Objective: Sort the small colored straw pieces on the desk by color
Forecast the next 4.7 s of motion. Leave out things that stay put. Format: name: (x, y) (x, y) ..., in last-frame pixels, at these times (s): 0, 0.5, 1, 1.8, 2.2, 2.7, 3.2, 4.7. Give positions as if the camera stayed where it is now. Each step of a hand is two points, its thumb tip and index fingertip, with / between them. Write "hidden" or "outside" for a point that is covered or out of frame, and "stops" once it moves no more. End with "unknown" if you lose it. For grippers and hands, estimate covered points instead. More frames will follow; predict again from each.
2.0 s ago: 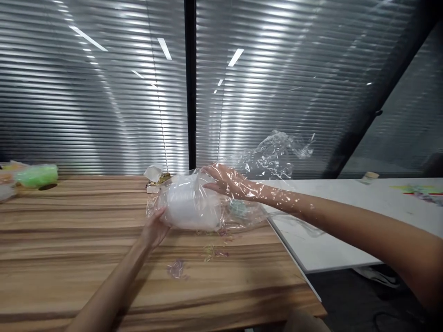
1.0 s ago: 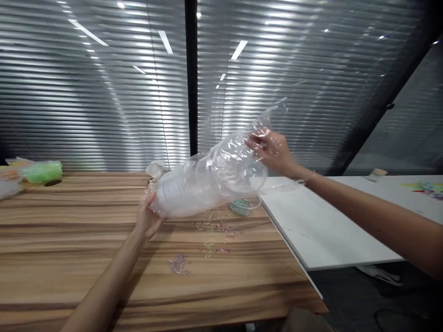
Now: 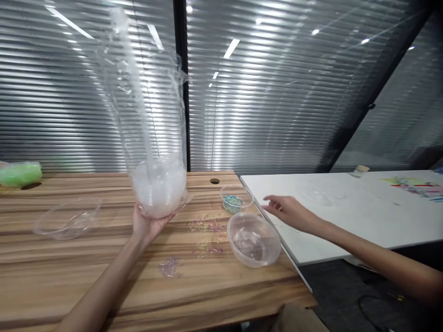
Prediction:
plastic bag of stacked clear bowls: (156, 166) (189, 184) (212, 153) (199, 164) (201, 161) stops
clear plastic bowl: (254, 240) (254, 240) (254, 240) (254, 240) (254, 239) (258, 237) (278, 238) hidden
clear plastic bowl: (254, 241) (254, 241) (254, 241) (254, 241) (255, 240) (258, 239) (274, 243) (265, 231)
clear plastic bowl: (254, 243) (254, 243) (254, 243) (254, 243) (255, 241) (258, 240) (275, 244) (265, 232)
left hand: (147, 196)/(163, 189) (164, 203)/(180, 196) (155, 198)/(149, 194) (161, 204)/(161, 201) (168, 207)/(170, 208) (170, 210)/(172, 210) (170, 210)/(172, 211) (184, 271)/(192, 250)
right hand: (262, 208)/(259, 204) (193, 187)/(192, 167) (214, 151)/(218, 150) (202, 158)/(206, 153) (239, 229)/(244, 232) (285, 258)/(270, 261) (315, 259)/(291, 258) unknown

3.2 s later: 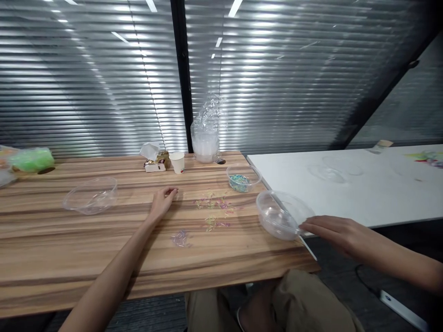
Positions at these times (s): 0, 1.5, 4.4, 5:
clear plastic bowl: (285, 213) hidden outside hidden
clear plastic bowl: (281, 218) (272, 207) (272, 207) (257, 189)
clear plastic bowl: (281, 219) (272, 208) (272, 208) (257, 190)
left hand: (177, 190)/(179, 190) (194, 242)/(200, 225) (95, 206)/(87, 192) (142, 190)/(140, 179)

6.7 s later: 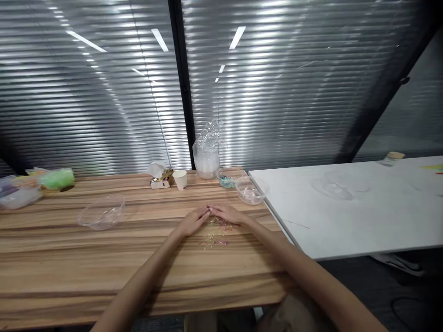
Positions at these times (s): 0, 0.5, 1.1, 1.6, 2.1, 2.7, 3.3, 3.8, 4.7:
pile of yellow and pink straw pieces: (216, 233) (225, 235) (209, 231) (218, 231) (211, 230) stops
left hand: (210, 214)/(215, 207) (222, 252)/(225, 225) (212, 238)/(209, 218) (219, 244)/(219, 221) (203, 218)/(205, 206) (199, 221)/(200, 213) (199, 222)/(202, 220) (199, 221)/(200, 219) (198, 237)/(197, 237)
right hand: (211, 215)/(208, 209) (228, 244)/(223, 220) (211, 238)/(206, 219) (221, 243)/(217, 221) (211, 211)/(208, 203) (216, 224)/(210, 212) (218, 219)/(212, 210) (221, 216)/(213, 210) (222, 216)/(214, 211)

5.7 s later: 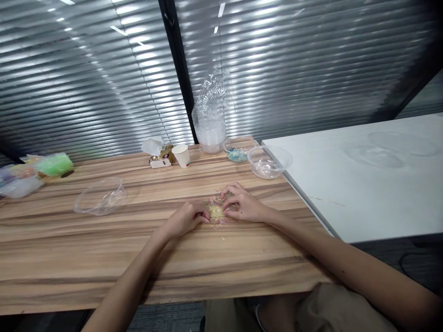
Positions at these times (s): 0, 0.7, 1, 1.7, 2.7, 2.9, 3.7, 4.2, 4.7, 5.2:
clear plastic bowl: (269, 161) (269, 161) (269, 161) (269, 161) (255, 170) (252, 171) (262, 179) (262, 170) (269, 170) (272, 169)
clear plastic bowl: (269, 162) (269, 162) (269, 162) (269, 162) (255, 171) (252, 172) (262, 180) (262, 172) (269, 172) (272, 171)
left hand: (208, 218)/(210, 222) (216, 206)/(216, 204) (214, 204)/(216, 206) (210, 207)/(213, 202) (200, 197)/(202, 194) (200, 197)/(202, 194) stops
right hand: (225, 212)/(224, 213) (224, 207)/(223, 212) (220, 204)/(218, 208) (231, 190)/(225, 186) (257, 174)/(247, 166) (252, 175)/(244, 170) (240, 188)/(251, 186) (244, 180)/(251, 179) (262, 183)/(255, 180) (263, 180)/(251, 170)

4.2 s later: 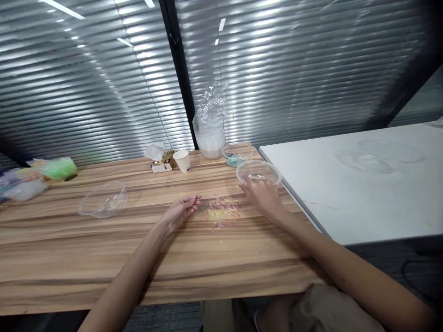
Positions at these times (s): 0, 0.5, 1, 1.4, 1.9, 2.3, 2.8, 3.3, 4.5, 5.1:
clear plastic bowl: (259, 175) (265, 175) (268, 174) (268, 167) (249, 153) (199, 193) (211, 181) (223, 170) (218, 177) (221, 171)
clear plastic bowl: (259, 177) (265, 177) (268, 176) (265, 172) (263, 172) stops
left hand: (197, 200)/(200, 197) (198, 198)/(199, 196) (198, 198)/(200, 196) (196, 197)/(200, 196) (193, 191)/(196, 192) (190, 202)/(200, 198) (188, 196)/(194, 184) (214, 213)/(219, 197) (204, 201)/(206, 204) (204, 202)/(207, 204)
right hand: (242, 184)/(249, 184) (259, 188)/(253, 184) (260, 185)/(249, 175) (259, 177)/(250, 172) (251, 178)/(241, 177) (219, 212)/(216, 214) (226, 204)/(219, 206) (235, 190)/(227, 192) (231, 193)/(224, 193) (230, 188)/(224, 185)

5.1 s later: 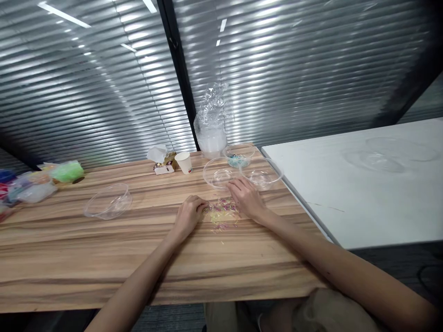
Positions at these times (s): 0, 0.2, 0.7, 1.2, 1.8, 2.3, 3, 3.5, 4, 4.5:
pile of yellow and pink straw pieces: (223, 214) (223, 214) (223, 214) (223, 214) (223, 214) (211, 217) (219, 216) stops
right hand: (232, 189)/(225, 187) (232, 189)/(223, 183) (216, 212)/(210, 210) (216, 212)/(212, 213) (214, 219)/(207, 212) (214, 216)/(211, 214) (226, 192)/(218, 185) (226, 193)/(218, 186) (226, 196)/(218, 187) (224, 200)/(216, 191)

